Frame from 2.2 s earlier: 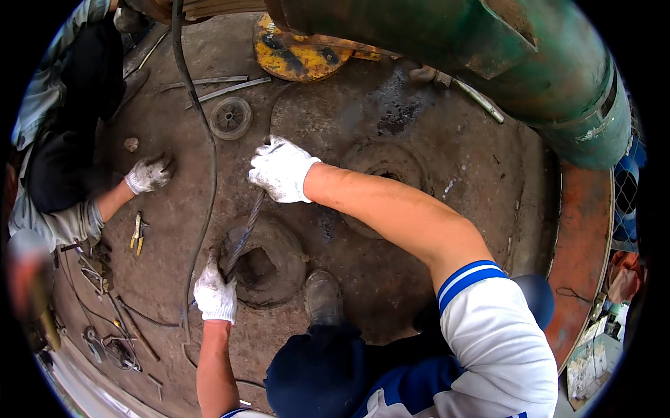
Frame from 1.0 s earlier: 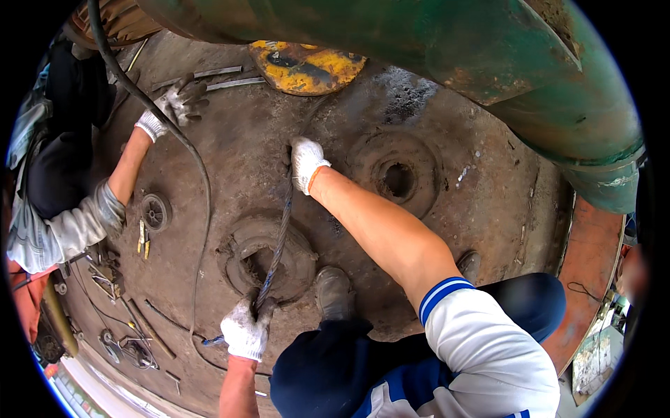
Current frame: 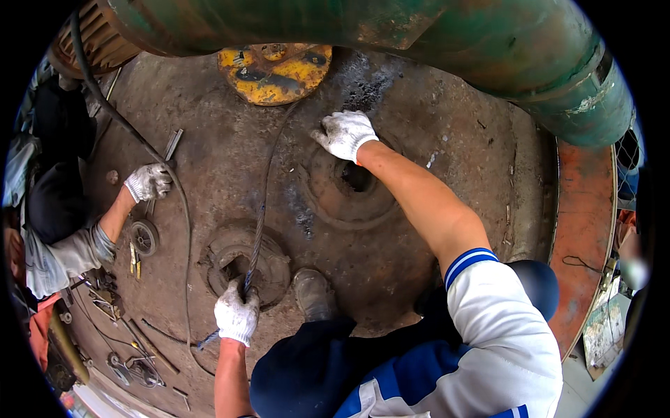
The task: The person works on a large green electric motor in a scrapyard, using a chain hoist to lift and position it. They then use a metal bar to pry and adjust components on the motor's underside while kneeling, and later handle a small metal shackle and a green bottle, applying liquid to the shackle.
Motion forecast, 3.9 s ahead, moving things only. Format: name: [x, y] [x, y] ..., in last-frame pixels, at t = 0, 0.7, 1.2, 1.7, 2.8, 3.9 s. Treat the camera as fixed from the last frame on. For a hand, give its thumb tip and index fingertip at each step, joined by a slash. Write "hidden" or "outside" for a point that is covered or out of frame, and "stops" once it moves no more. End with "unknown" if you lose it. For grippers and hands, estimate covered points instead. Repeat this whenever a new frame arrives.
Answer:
steel wire rope: [261, 214] [294, 199] [377, 203] [399, 214] [402, 273] [246, 332]
yellow and black pulley hook block: [274, 71] [274, 71] [350, 83] [381, 85] stops
left hand: [253, 288]/[240, 282] [302, 253]/[290, 239] [354, 246]/[340, 231] [392, 236]/[377, 228] [356, 319]/[349, 299] [211, 331]/[193, 321]
right hand: [316, 131]/[329, 124] [283, 118]/[275, 125] [400, 125]/[395, 129] [411, 140]/[405, 145] [364, 186]/[363, 155] [266, 334]/[252, 322]

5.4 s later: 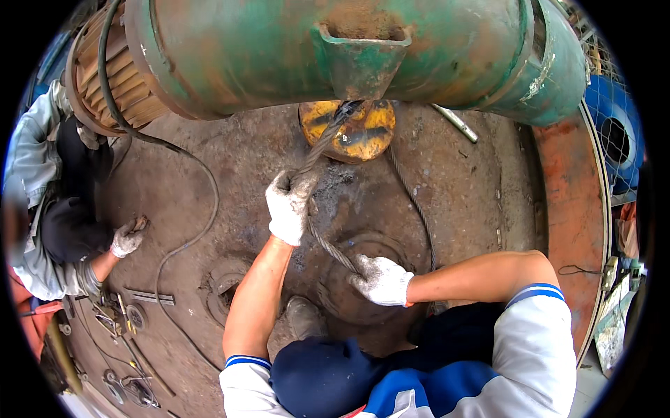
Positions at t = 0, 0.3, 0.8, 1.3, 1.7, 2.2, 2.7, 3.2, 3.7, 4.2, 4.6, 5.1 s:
steel wire rope: [328, 247] [369, 199] [378, 193] [343, 132] [356, 121] [428, 7] [363, 125] [360, 25] outside outside [226, 0] [240, 13]
left hand: [309, 175]/[306, 177] [343, 115]/[341, 111] [378, 170]/[381, 159] [377, 152]/[381, 149] [388, 151]/[387, 148] [383, 111]/[376, 100] [365, 163]/[368, 154] [335, 202]/[348, 193] [340, 178]/[337, 171] [355, 147]/[350, 144] [341, 132]/[337, 123] [305, 139]/[296, 130]
right hand: [352, 278]/[356, 266] [389, 239]/[396, 228] [393, 221]/[392, 205] [365, 189]/[368, 176] [378, 176]/[380, 158] [352, 139]/[360, 120] [351, 171]/[355, 161] [326, 146]/[335, 141] [544, 47]/[567, 36] outside unknown

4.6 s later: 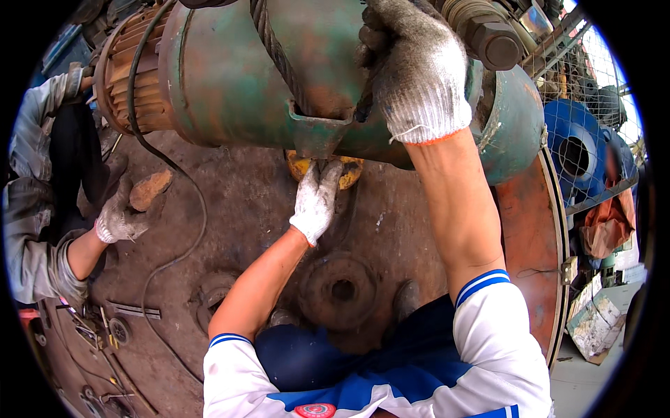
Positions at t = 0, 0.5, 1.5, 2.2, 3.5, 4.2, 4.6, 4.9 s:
steel wire rope: [277, 57] [283, 68] [309, 180] [316, 173] [332, 81] [328, 59] [355, 54] [365, 60]
rusty teardrop metal wedge: [151, 189] [151, 189] hidden hidden [258, 150] [189, 174] [159, 187] [165, 198]
left hand: [336, 162]/[331, 155] [310, 166]/[301, 158] [321, 27]/outside [318, 193]/[311, 189] [346, 169]/[309, 151] [174, 186]/[176, 173] [153, 175]/[155, 162] [121, 181]/[147, 164]
right hand: outside [359, 21]/[352, 17] outside [351, 27]/[347, 17] [366, 24]/[351, 2] [354, 48]/[334, 25] [382, 22]/[358, 11] [392, 23]/[361, 7]

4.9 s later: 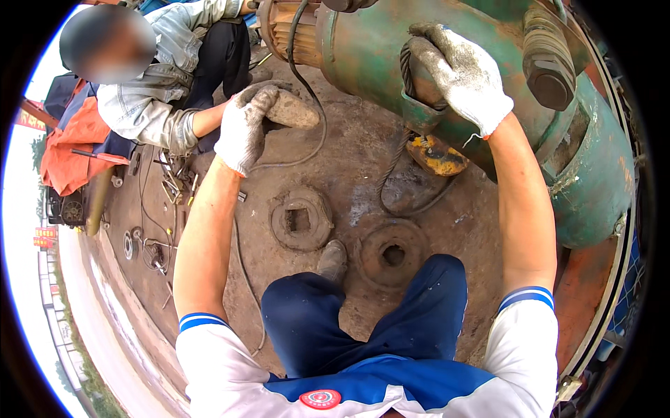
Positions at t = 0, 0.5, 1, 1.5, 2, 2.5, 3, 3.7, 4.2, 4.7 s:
steel wire rope: [406, 68] [404, 70] [426, 80] [407, 64] [415, 121] [417, 121] [406, 109] [410, 78] [406, 71] [433, 58]
rusty teardrop metal wedge: [290, 109] [385, 147] [365, 139] hidden hidden hidden hidden hidden hidden hidden
left hand: [270, 90]/[286, 87] [361, 111]/[379, 100] [403, 164]/[391, 133] [415, 126]/[404, 119] [419, 131]/[414, 123] [421, 135]/[423, 127] [418, 135]/[411, 126] [416, 143]/[412, 133] [394, 132]/[404, 133] [405, 141]/[406, 135]
right hand: [420, 48]/[414, 34] [424, 55]/[417, 33] [442, 48]/[444, 31] [397, 22]/[416, 30] [434, 33]/[436, 48] [422, 23]/[438, 22] [401, 18]/[417, 39] [401, 27]/[410, 41] [408, 34]/[411, 37] [440, 79]/[444, 59]

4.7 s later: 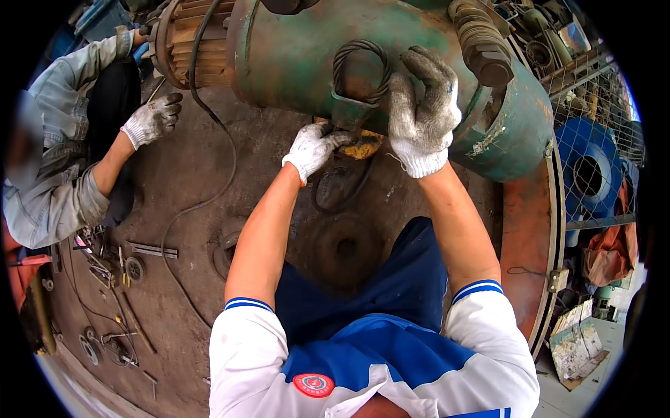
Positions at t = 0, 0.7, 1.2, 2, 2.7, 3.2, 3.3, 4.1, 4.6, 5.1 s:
steel wire rope: [358, 46] [326, 61] [364, 37] [364, 41] [365, 44] [341, 78] [338, 82] [344, 60] [310, 50] [294, 48]
rusty teardrop metal wedge: hidden [322, 153] [381, 140] [357, 73] [369, 79] [357, 84] [353, 90] [368, 75] [382, 91] [382, 91]
left hand: [344, 138]/[341, 131] [350, 124]/[347, 119] [351, 129]/[350, 123] [353, 133]/[350, 124] [354, 137]/[349, 128] [351, 130]/[345, 121] [356, 132]/[349, 123] [356, 131]/[344, 120] [338, 120]/[326, 113] [322, 115]/[310, 112]
right hand: [405, 74]/[413, 55] [316, 172]/[328, 159] [387, 166]/[385, 149] [369, 84]/[364, 55] [374, 101]/[374, 89] [341, 54]/[349, 46] [337, 59]/[345, 52] [386, 62]/[386, 37] [438, 188]/[436, 179] [451, 206]/[451, 201]

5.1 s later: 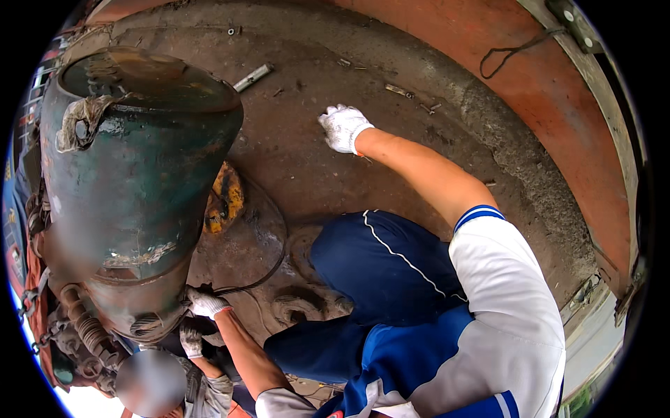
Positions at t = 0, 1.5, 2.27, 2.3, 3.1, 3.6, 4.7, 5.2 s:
steel wire rope: [147, 329] [138, 292] [145, 265] [144, 264] [140, 266] [154, 266] [139, 272] [138, 265]
hammer with steel pipe handle: [249, 79] [348, 182] outside outside outside outside outside [165, 413]
left hand: [186, 285]/[186, 284] [198, 289]/[201, 283] [199, 285]/[203, 276] [199, 285]/[203, 276] [198, 286]/[202, 279] [214, 290]/[217, 283] [191, 288]/[190, 281] [191, 285]/[190, 277]
right hand: [331, 131]/[327, 121] [363, 177]/[365, 159] outside outside [139, 411]/[135, 396] outside/[145, 414] [150, 403]/[154, 389] [146, 400]/[142, 383]

